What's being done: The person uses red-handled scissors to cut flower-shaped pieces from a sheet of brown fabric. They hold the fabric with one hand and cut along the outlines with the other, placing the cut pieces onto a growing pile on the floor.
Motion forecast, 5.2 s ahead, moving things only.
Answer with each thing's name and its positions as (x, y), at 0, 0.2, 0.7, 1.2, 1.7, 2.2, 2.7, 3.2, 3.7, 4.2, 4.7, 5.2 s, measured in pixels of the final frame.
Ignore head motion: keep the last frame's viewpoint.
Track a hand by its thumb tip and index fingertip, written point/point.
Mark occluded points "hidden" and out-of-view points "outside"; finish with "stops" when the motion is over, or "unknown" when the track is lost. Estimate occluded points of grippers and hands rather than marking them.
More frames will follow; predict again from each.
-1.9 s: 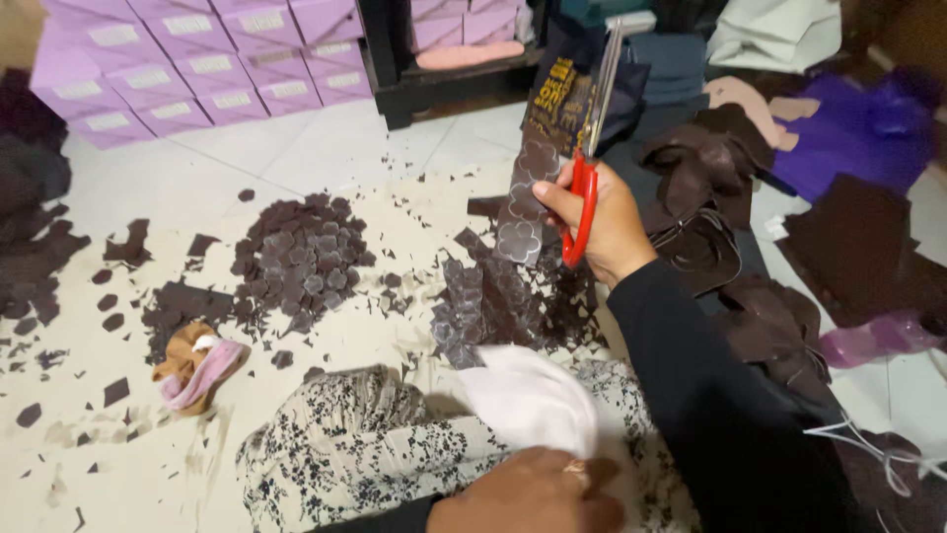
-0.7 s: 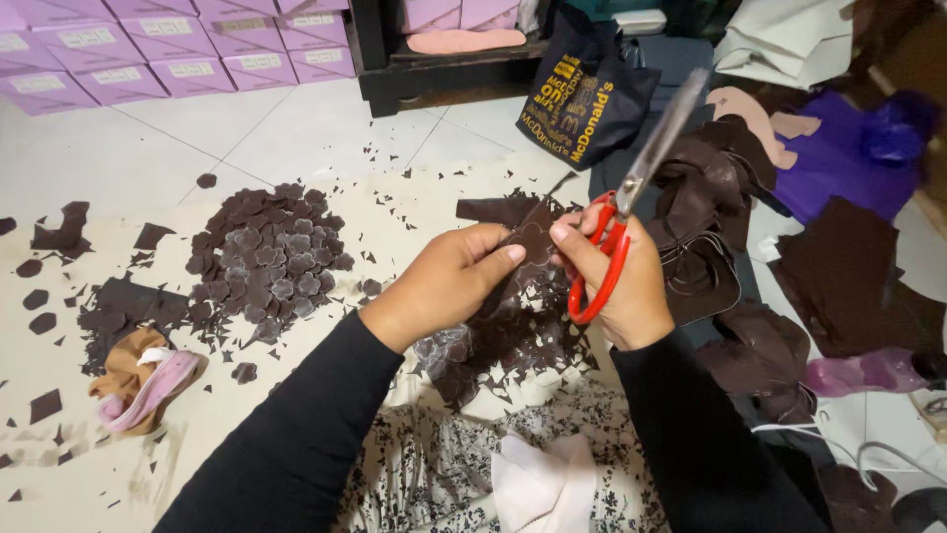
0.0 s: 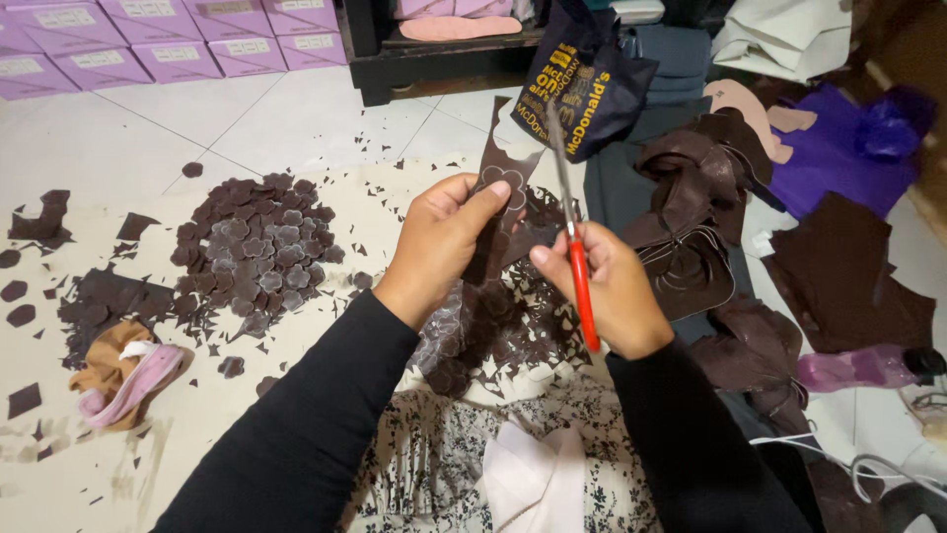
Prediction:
red-handled scissors: (571, 230) (561, 249) (542, 248) (546, 255) (549, 259) (546, 260) (547, 259) (544, 257) (542, 252) (555, 243) (549, 241) (542, 247)
brown fabric strip with flower outlines: (500, 200) (492, 195) (493, 206) (499, 208) (504, 209) (498, 211) (500, 207) (504, 205) (503, 208) (521, 227) (517, 220) (510, 223)
left hand: (500, 189)/(513, 198) (498, 178)/(509, 185) (501, 181)/(509, 189) (501, 195)/(506, 204) (502, 199)/(505, 209) (497, 199)/(501, 210) (496, 197)/(498, 209) (505, 200)/(506, 212) (504, 193)/(508, 197) (521, 196)/(533, 185) (513, 191)/(524, 187) (508, 184)/(515, 190)
right hand: (538, 256)/(555, 260) (538, 267)/(544, 277) (530, 274)/(530, 289) (534, 278)/(533, 294) (540, 283)/(530, 296) (541, 275)/(535, 300) (538, 274)/(542, 301) (536, 275)/(532, 296) (532, 269)/(522, 286) (544, 251)/(507, 253) (535, 251)/(505, 258) (526, 257)/(496, 257)

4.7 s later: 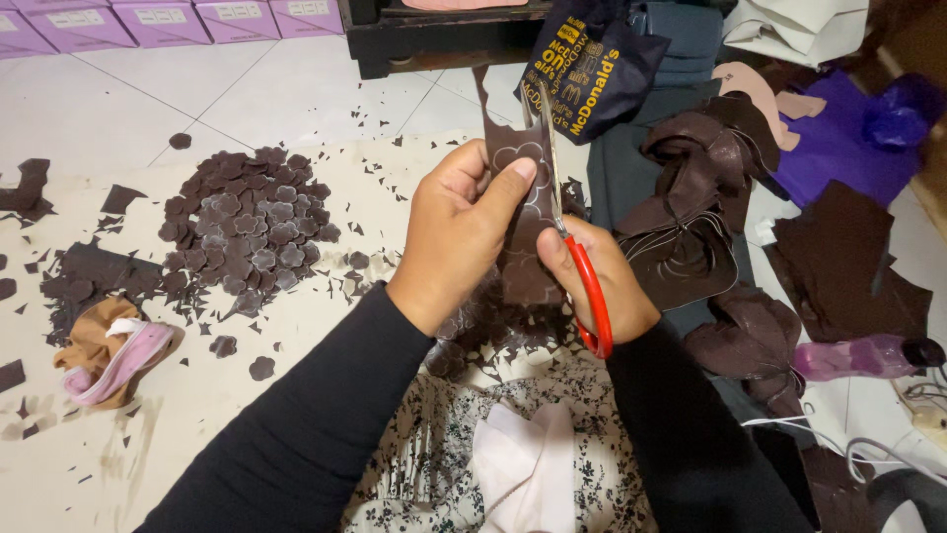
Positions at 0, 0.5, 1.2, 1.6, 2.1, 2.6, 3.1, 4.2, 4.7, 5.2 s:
red-handled scissors: (559, 222) (552, 228) (550, 232) (550, 228) (548, 229) (545, 225) (555, 215) (526, 231) (538, 225) (537, 224)
brown fabric strip with flower outlines: (527, 198) (520, 201) (517, 198) (516, 196) (502, 197) (493, 191) (510, 153) (464, 145) (481, 162) (478, 162)
left hand: (525, 167)/(535, 163) (519, 160)/(526, 166) (511, 155)/(521, 162) (508, 154)/(519, 158) (499, 153)/(508, 159) (496, 155)/(486, 158) (518, 176)/(571, 217) (483, 149)/(486, 145) (504, 155)/(510, 175) (503, 153)/(508, 177)
right hand: (545, 232)/(512, 239) (536, 237)/(502, 238) (539, 242)/(495, 233) (538, 233)/(513, 262) (536, 236)/(539, 276) (521, 236)/(543, 266) (528, 226)/(541, 241) (508, 238)/(510, 277) (530, 234)/(510, 268) (528, 229)/(511, 268)

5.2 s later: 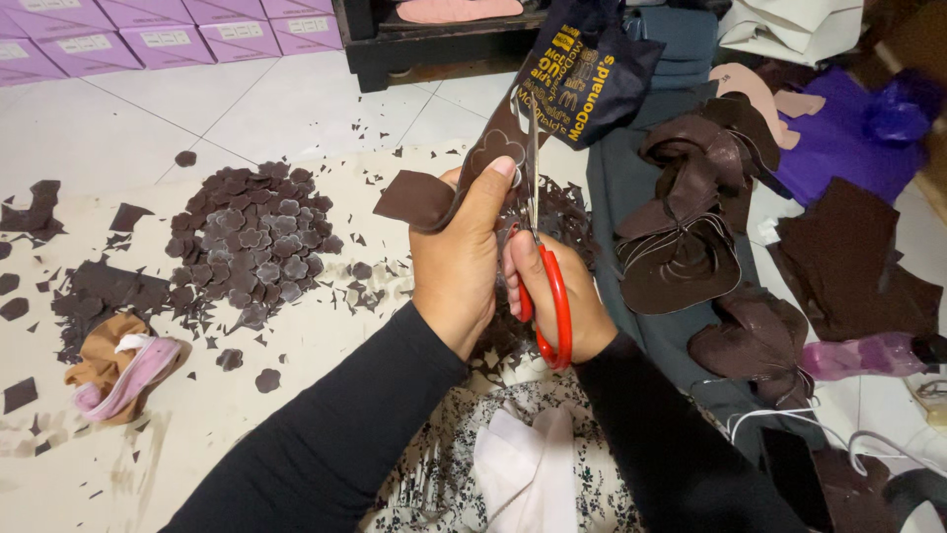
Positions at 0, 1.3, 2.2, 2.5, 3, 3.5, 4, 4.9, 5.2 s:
brown fabric strip with flower outlines: (473, 172) (431, 154) (414, 140) (425, 140) (418, 138) (439, 169) (438, 166) (422, 139) (429, 140)
left hand: (497, 163)/(503, 185) (469, 150)/(468, 139) (463, 145)/(465, 145) (481, 152)/(482, 147) (474, 149)/(476, 144) (498, 168)/(508, 165) (495, 166)/(503, 170) (470, 149)/(476, 148) (481, 153)/(486, 149)
right hand: (525, 237)/(510, 275) (512, 247)/(519, 290) (511, 249)/(526, 292) (519, 246)/(528, 287) (515, 247)/(526, 289) (536, 235)/(524, 279) (528, 233)/(524, 278) stops

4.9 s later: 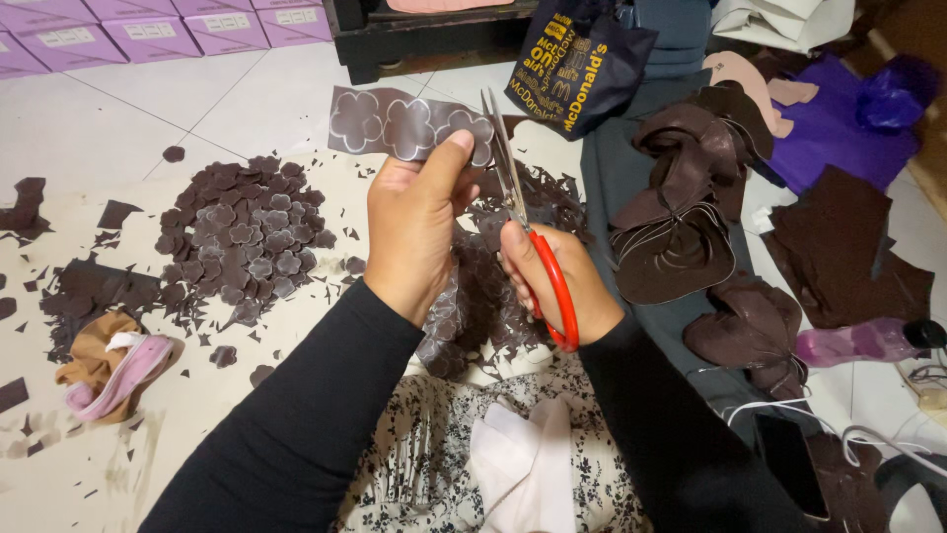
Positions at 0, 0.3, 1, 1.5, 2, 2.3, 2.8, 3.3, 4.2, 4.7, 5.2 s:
brown fabric strip with flower outlines: (410, 127) (417, 128) (412, 118) (410, 114) (405, 91) (449, 77) (450, 98) (445, 99) (440, 93) (443, 83) (468, 92)
left hand: (459, 137)/(465, 136) (470, 141)/(475, 137) (461, 141)/(459, 131) (464, 141)/(463, 133) (449, 134)/(456, 126) (475, 148)/(473, 117) (476, 153)/(472, 120) (475, 154)/(470, 126) (473, 149)/(469, 130) (472, 149)/(473, 124) (487, 158)/(492, 133)
right hand: (513, 226)/(515, 274) (516, 221)/(516, 269) (516, 229)/(509, 271) (516, 223)/(514, 269) (514, 225)/(515, 272) (520, 228)/(510, 265) (503, 236)/(502, 273) (500, 237)/(502, 276) (504, 227)/(501, 275) (507, 231)/(513, 274) (523, 227)/(533, 266)

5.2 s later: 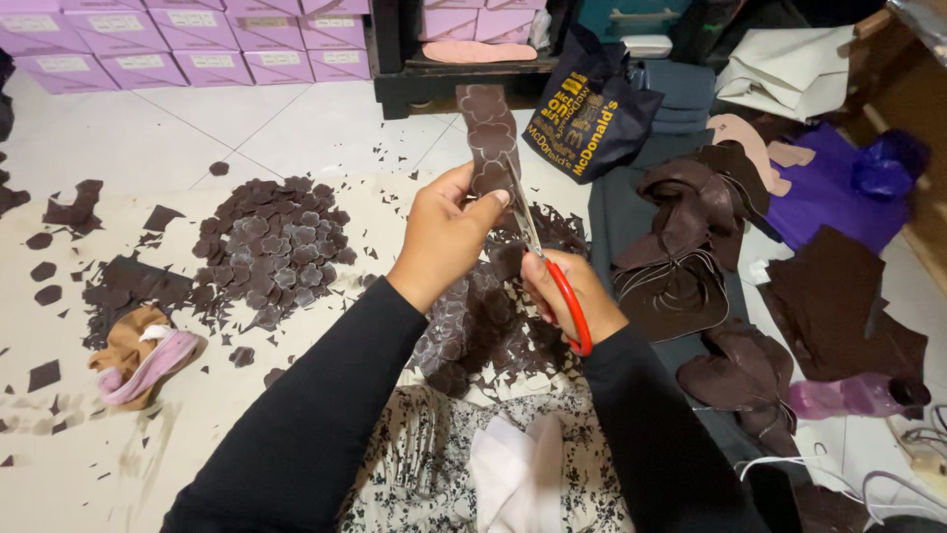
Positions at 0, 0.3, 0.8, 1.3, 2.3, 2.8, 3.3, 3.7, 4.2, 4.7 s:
brown fabric strip with flower outlines: (491, 141) (492, 142) (500, 151) (497, 151) (477, 151) (474, 151) (478, 150) (470, 156) (470, 151) (475, 147)
left hand: (503, 195)/(509, 175) (499, 196)/(508, 175) (497, 204)/(511, 183) (495, 190)/(505, 170) (502, 190)/(495, 185) (501, 191)/(494, 184) (500, 189)/(489, 187) (499, 193)/(495, 170) (490, 181)/(483, 150) (487, 195)/(465, 122)
right hand: (530, 257)/(537, 292) (529, 258)/(543, 296) (524, 269)/(534, 297) (528, 266)/(539, 301) (528, 253)/(526, 295) (523, 254)/(521, 293) (525, 254)/(529, 296) (524, 260)/(529, 299) (521, 257)/(531, 299) (516, 258)/(519, 300)

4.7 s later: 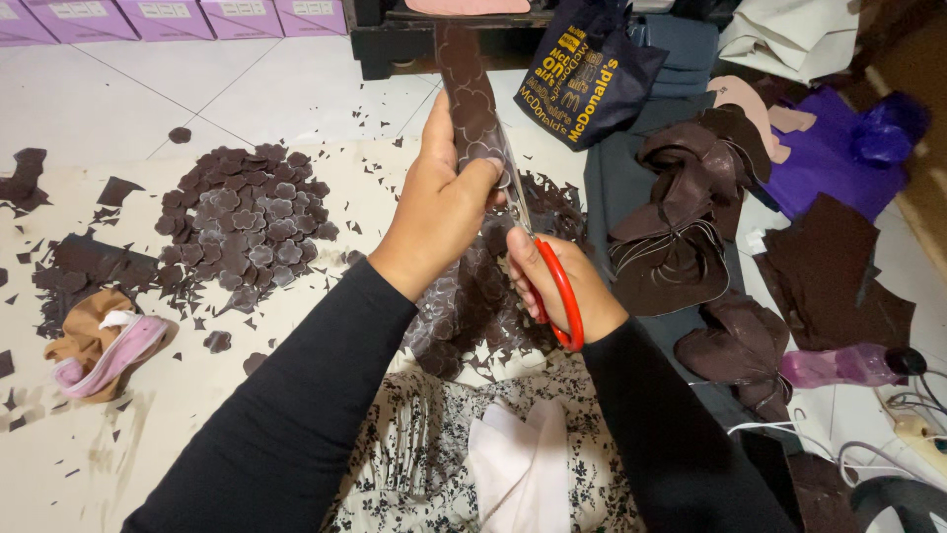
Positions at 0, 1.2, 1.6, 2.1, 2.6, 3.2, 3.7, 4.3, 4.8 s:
red-handled scissors: (527, 228) (536, 224) (549, 219) (541, 225) (537, 225) (536, 228) stops
brown fabric strip with flower outlines: (472, 104) (495, 101) (532, 86) (522, 99) (519, 97) (515, 109) (534, 137) (526, 148) (521, 149)
left hand: (486, 161)/(460, 74) (494, 159)/(482, 108) (506, 152)/(499, 109) (507, 161)/(507, 99) (499, 159)/(501, 95) (489, 160)/(484, 91) (501, 160)/(512, 164) (493, 159)/(496, 176) (495, 161)/(501, 172)
right hand: (519, 233)/(521, 279) (527, 232)/(536, 279) (536, 222)/(531, 264) (533, 231)/(522, 269) (529, 232)/(530, 275) (527, 235)/(538, 278) (530, 237)/(531, 277) (531, 239)/(542, 282) (529, 246)/(530, 282)

